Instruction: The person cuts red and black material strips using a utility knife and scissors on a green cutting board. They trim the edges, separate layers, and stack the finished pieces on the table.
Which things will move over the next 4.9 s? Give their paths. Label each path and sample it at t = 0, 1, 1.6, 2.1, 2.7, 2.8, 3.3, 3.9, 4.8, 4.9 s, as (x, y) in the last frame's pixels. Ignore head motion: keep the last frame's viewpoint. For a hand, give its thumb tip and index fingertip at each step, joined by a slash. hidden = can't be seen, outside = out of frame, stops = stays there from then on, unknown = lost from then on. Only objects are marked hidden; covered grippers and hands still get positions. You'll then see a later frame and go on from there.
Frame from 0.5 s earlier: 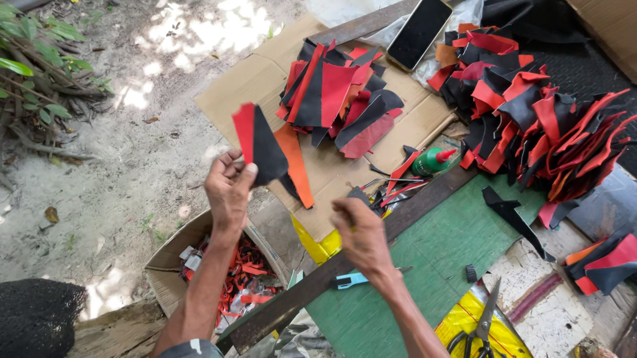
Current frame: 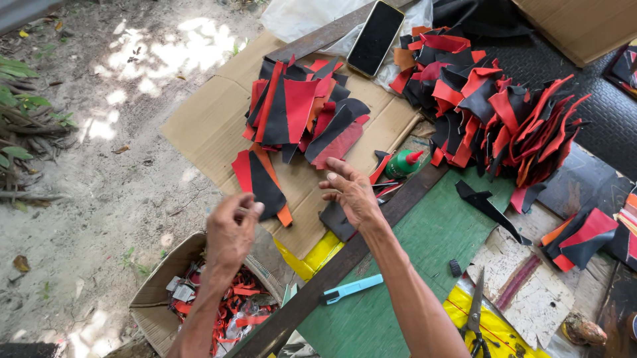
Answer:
maroon and black leather piece: (334, 139) (424, 255) (430, 252) (438, 259) (500, 297) (513, 303) (520, 319) (520, 320) (525, 321) (525, 321)
left hand: (259, 206)/(251, 196) (382, 266)/(388, 243) (378, 267)/(408, 249) (430, 259)/(429, 219) (489, 293)/(493, 264) (494, 296)/(498, 267) (500, 306)/(505, 298) (501, 304)/(505, 297) (503, 305)/(496, 291) (503, 305)/(496, 293)
right hand: (332, 176)/(329, 161) (425, 269)/(448, 257) (430, 269)/(446, 257) (443, 276)/(460, 258) (493, 314)/(512, 312) (500, 319)/(515, 319) (511, 332)/(519, 325) (515, 335)/(520, 329) (516, 337)/(522, 327) (506, 334)/(523, 327)

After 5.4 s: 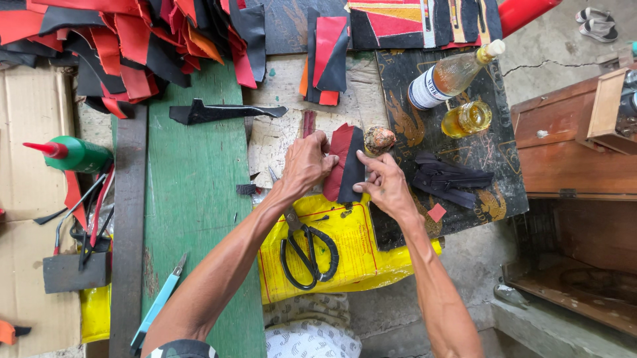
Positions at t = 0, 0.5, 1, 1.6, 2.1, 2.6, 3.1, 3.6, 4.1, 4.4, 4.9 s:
maroon and black leather piece: (344, 164) (344, 163) (345, 164) (347, 159) (348, 158) (309, 152) (312, 151) (311, 151) stops
left hand: (337, 158)/(325, 153) (337, 158)/(324, 153) (338, 166)/(336, 142) (338, 161)/(328, 138) (346, 154)/(331, 138) (305, 150)/(290, 135) (306, 150)/(289, 140) (305, 155)/(292, 146) (299, 165)/(304, 145) (302, 165)/(304, 152) (305, 192)/(306, 177)
right hand: (357, 189)/(358, 153) (360, 197)/(355, 152) (361, 198)/(355, 151) (363, 192)/(358, 145) (362, 193)/(362, 144) (321, 173)/(324, 137) (320, 182)/(327, 138) (319, 184)/(325, 138) (323, 179)/(325, 139) stops

